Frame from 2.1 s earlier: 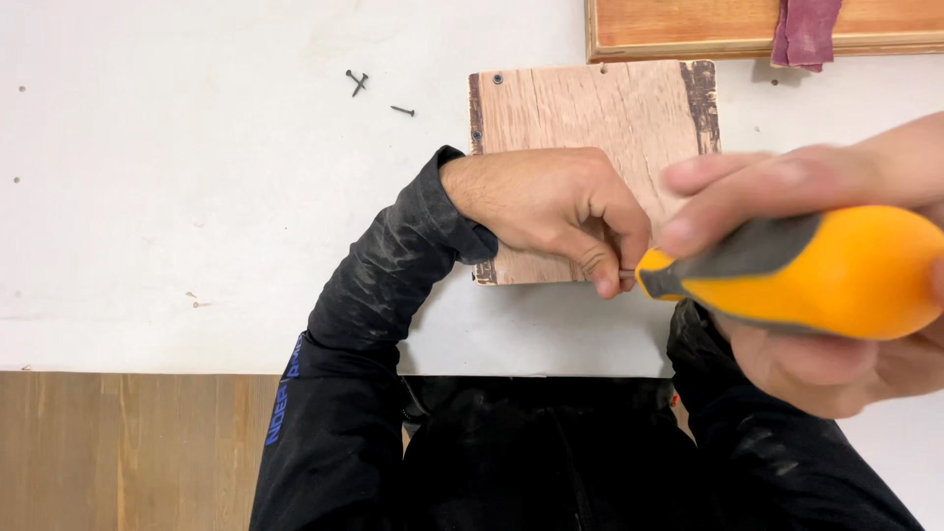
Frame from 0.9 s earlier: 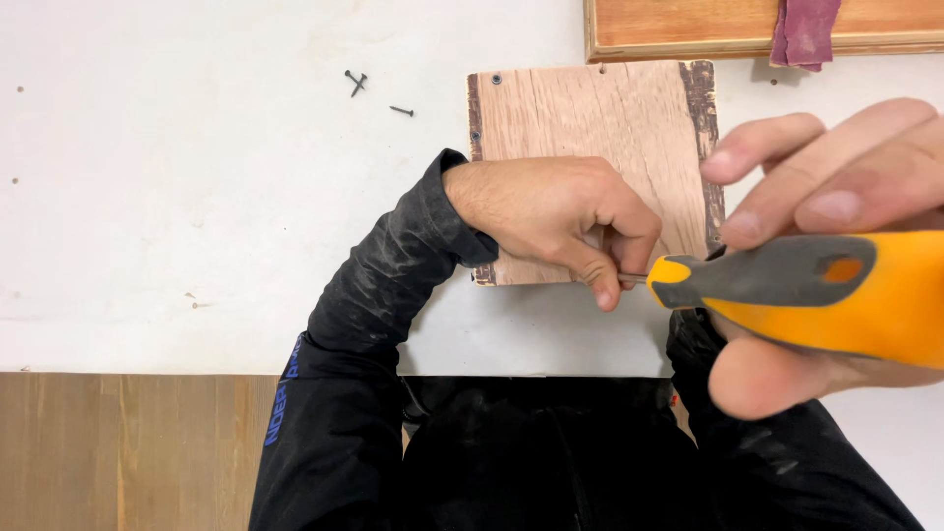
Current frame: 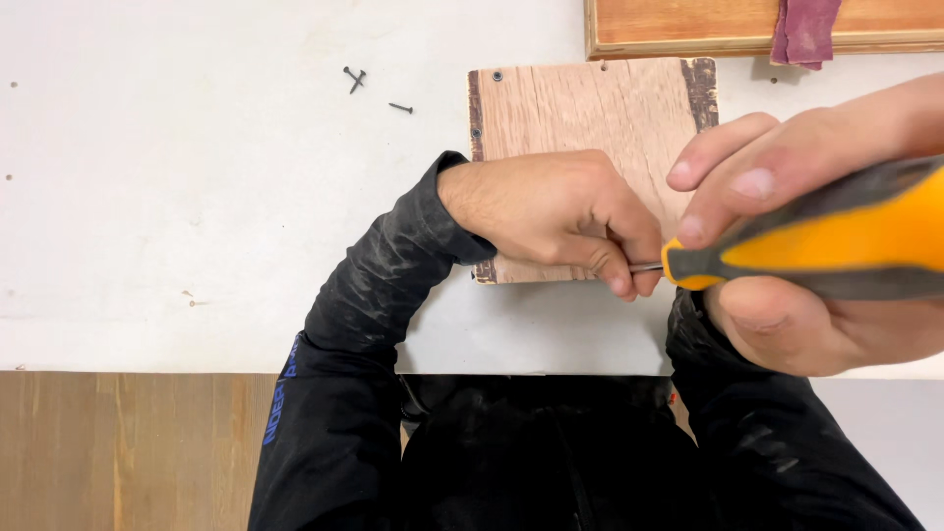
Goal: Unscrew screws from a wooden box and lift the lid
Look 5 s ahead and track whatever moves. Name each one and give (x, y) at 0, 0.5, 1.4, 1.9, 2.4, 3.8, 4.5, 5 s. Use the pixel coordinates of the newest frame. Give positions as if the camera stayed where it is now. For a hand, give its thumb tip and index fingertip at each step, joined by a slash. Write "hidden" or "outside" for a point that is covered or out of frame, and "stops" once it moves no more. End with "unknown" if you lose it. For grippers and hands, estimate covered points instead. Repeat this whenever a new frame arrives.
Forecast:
orange and grey screwdriver: (804, 243) (799, 244) (839, 271) (804, 262) (801, 259) (818, 195) (793, 90) (903, 120)
wooden box: (597, 170) (597, 170) (597, 170) (597, 170) (597, 170) (646, 151) (640, 156) (651, 102)
black screw: hidden hidden (608, 274) (572, 227) (522, 160) (402, 119) stops
left hand: (633, 295)/(646, 294) (628, 275)/(649, 284) (599, 281)/(606, 276) (603, 283)/(593, 274) (531, 175)/(517, 158) (556, 272)/(554, 173) (665, 324)/(592, 243) (707, 252)/(625, 168)
right hand: (744, 286)/(755, 180) (728, 292)/(717, 206) outside/(871, 245) outside/(908, 279) outside/(924, 226) outside/(844, 141) outside/(890, 35) outside/(911, 54)

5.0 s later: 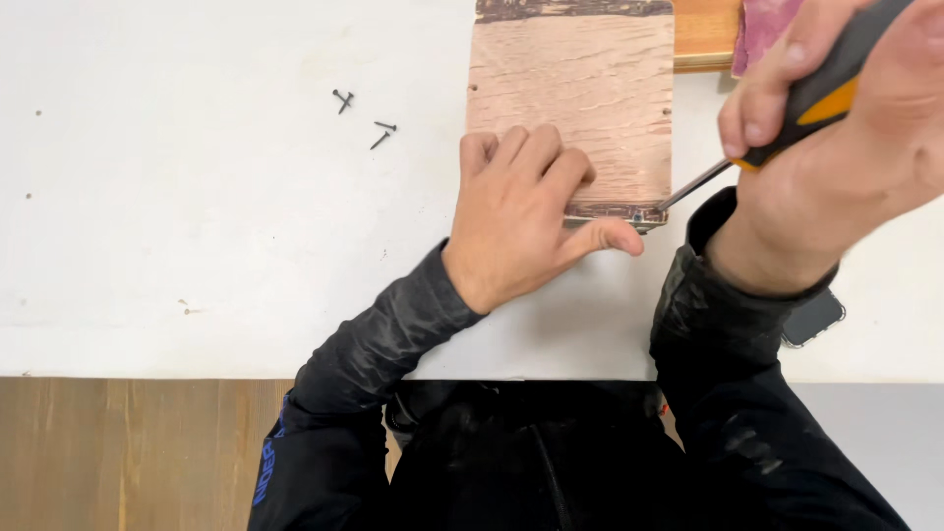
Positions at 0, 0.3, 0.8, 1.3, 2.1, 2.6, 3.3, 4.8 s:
orange and grey screwdriver: (789, 125) (767, 106) (841, 92) (885, 187) (754, 195) (803, 115) (798, 125) (826, 121)
left hand: (647, 254)/(574, 179) (691, 219)/(670, 206) (686, 218)/(675, 215) (684, 232)/(681, 227) (678, 234)/(667, 225) (674, 213)/(665, 221) (677, 222)/(676, 220) (693, 227)/(683, 223)
right hand: (926, 16)/(799, 67) outside (888, 45)/(915, 10) outside/(874, 165) outside/(918, 193) (914, 38)/(873, 15) (822, 101)/(811, 93) (865, 201)/(915, 63)

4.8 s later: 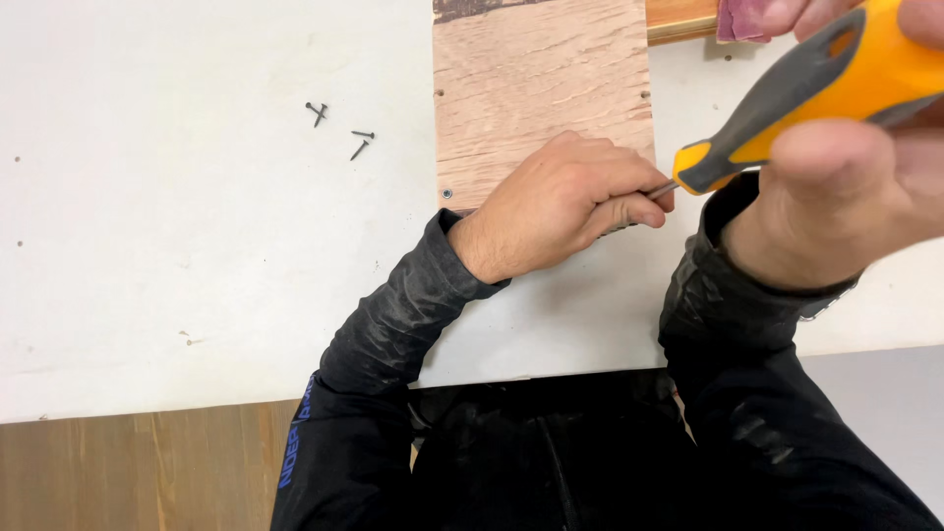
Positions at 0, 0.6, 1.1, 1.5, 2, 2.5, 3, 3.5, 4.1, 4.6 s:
orange and grey screwdriver: (789, 100) (838, 157) (804, 137) (804, 103) (818, 119) (786, 104) (804, 101) (794, 99) (806, 105) (821, 131)
left hand: (668, 217)/(661, 210) (667, 229)/(637, 205) (671, 225)/(646, 211) (667, 216)/(660, 210) (672, 220)/(658, 214) (674, 222)/(656, 216) (671, 218)/(659, 214) (677, 217)/(655, 215) (677, 219)/(655, 216) (678, 219)/(661, 212)
right hand: (836, 186)/(881, 28) outside/(889, 170) (865, 120)/(815, 77) (897, 141)/(850, 68) outside/(736, 96) (926, 93)/(809, 18) (864, 150)/(863, 44) (799, 157)/(838, 35) (928, 142)/(848, 62) outside/(842, 55)

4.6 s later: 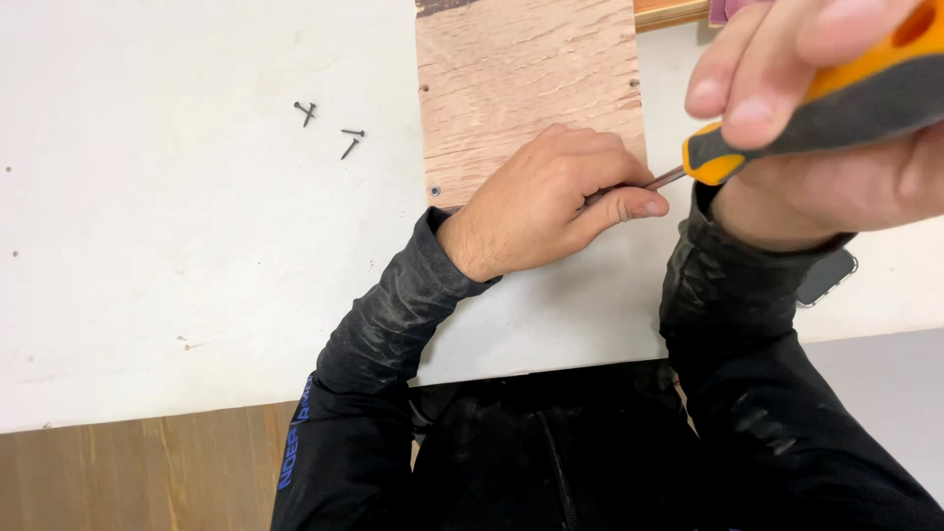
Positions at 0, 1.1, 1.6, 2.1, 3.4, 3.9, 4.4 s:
orange and grey screwdriver: (804, 115) hidden hidden (751, 125) hidden (494, 50) (487, 28)
black screw: hidden (616, 208) (397, 117) (350, 158) (333, 149) stops
left hand: (664, 209)/(649, 202) (649, 235)/(614, 197) (449, 126)/(406, 123) (348, 151)/(337, 142) (450, 212)/(430, 205) (396, 187)/(390, 176) (515, 186)/(521, 182)

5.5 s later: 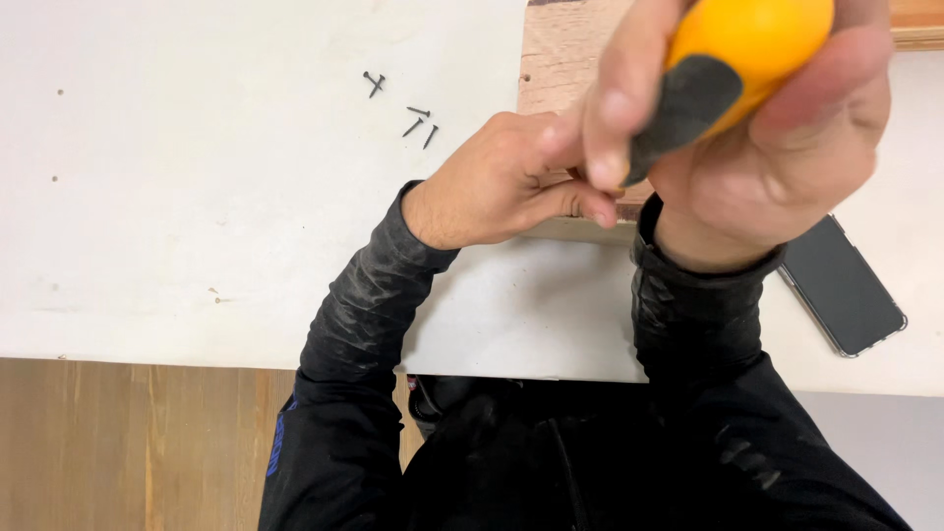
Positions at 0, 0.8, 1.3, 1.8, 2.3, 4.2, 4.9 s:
orange and grey screwdriver: (701, 89) (672, 83) (692, 84) (667, 75) (701, 95) (663, 89) (696, 101)
left hand: (608, 215)/(616, 203) (613, 219)/(587, 191) (615, 222)/(596, 191) (617, 220)/(590, 190) (615, 217)/(617, 207) (612, 207)/(604, 212) (610, 215)/(606, 215)
right hand: (884, 65)/outside (813, 55)/outside outside/(708, 20) (728, 39)/outside (731, 152)/outside (717, 20)/outside (732, 67)/outside

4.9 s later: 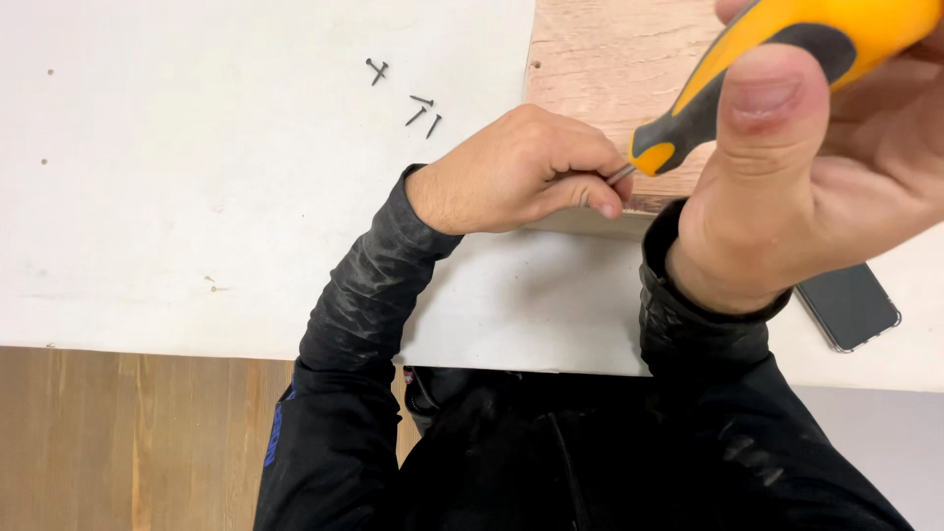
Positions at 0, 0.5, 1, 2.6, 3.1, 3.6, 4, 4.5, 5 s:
orange and grey screwdriver: (723, 86) (732, 86) (744, 79) (720, 76) (706, 59) (706, 69) (707, 79) (764, 88) (777, 99)
left hand: (623, 205)/(618, 206) (618, 200)/(619, 201) (618, 202)/(625, 202) (626, 188)/(628, 192) (636, 196)/(595, 169) (634, 202)/(625, 184) (617, 187)/(634, 175) (606, 229)/(613, 183) (570, 177)/(548, 155)
right hand: (762, 51)/outside (943, 44)/(786, 26) (911, 41)/outside (864, 43)/outside (795, 30)/outside unknown

